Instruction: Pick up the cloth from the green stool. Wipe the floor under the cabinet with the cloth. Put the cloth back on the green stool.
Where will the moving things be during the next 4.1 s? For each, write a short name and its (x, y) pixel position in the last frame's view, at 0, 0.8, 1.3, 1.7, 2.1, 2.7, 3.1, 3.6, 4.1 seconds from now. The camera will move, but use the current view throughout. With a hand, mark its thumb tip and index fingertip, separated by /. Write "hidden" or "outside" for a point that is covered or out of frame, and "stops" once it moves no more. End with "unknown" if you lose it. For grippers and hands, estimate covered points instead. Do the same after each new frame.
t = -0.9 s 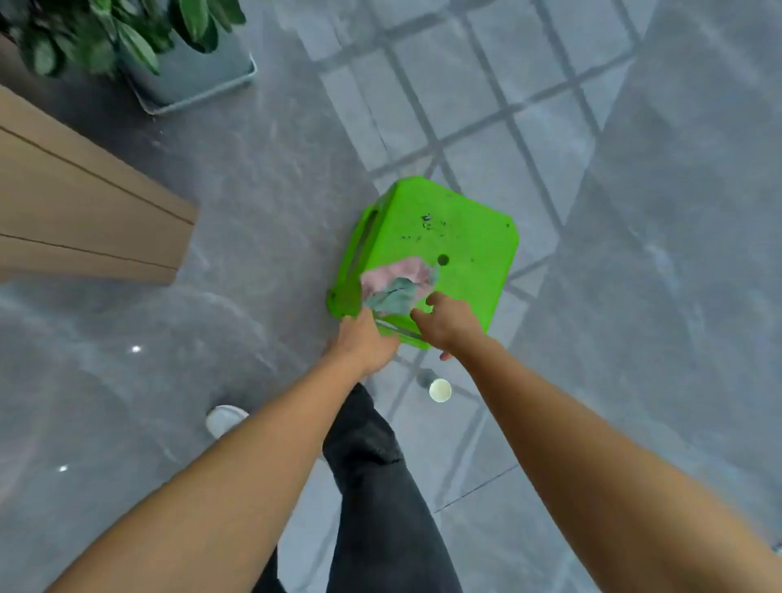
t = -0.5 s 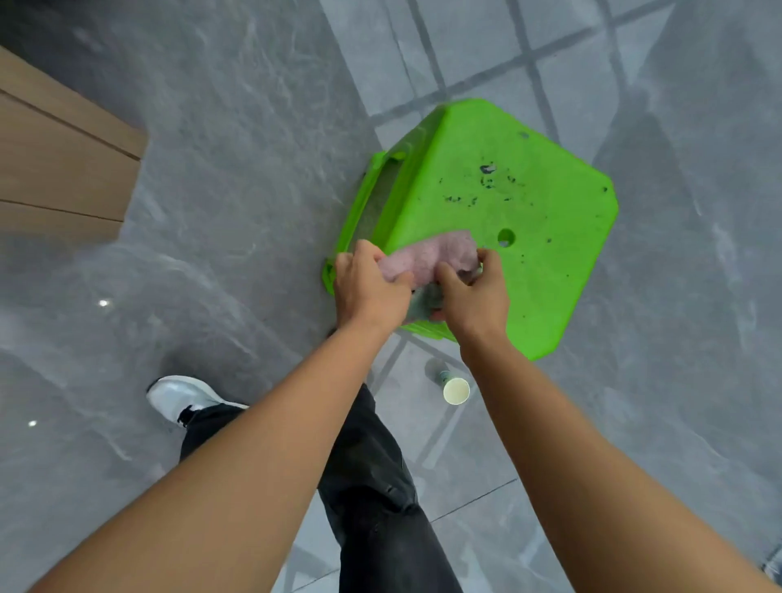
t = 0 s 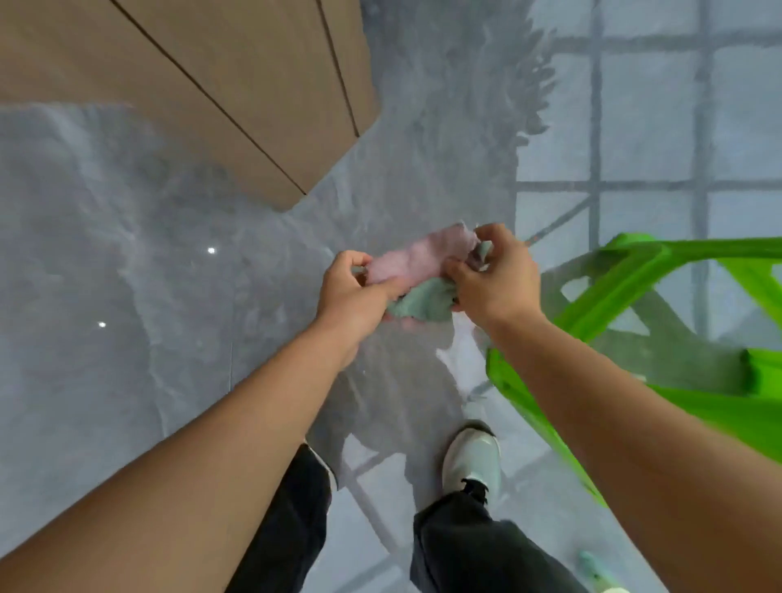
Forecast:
pink and green cloth: (424, 274) (392, 147) (387, 154) (268, 235) (171, 168) (252, 249) (280, 260) (310, 268) outside
left hand: (408, 279)/(380, 266) (308, 273)/(269, 256) (308, 273)/(269, 257) (285, 282)/(249, 269) (285, 282)/(249, 268) (287, 287)/(249, 270) (281, 283)/(263, 269) (307, 269)/(315, 264) (590, 466)/(581, 441)
right hand: (451, 262)/(461, 244) (365, 180)/(372, 143) (367, 187)/(366, 159) (260, 283)/(252, 243) (147, 212)/(146, 171) (249, 288)/(247, 255) (303, 244)/(313, 221) (320, 242)/(321, 238) outside

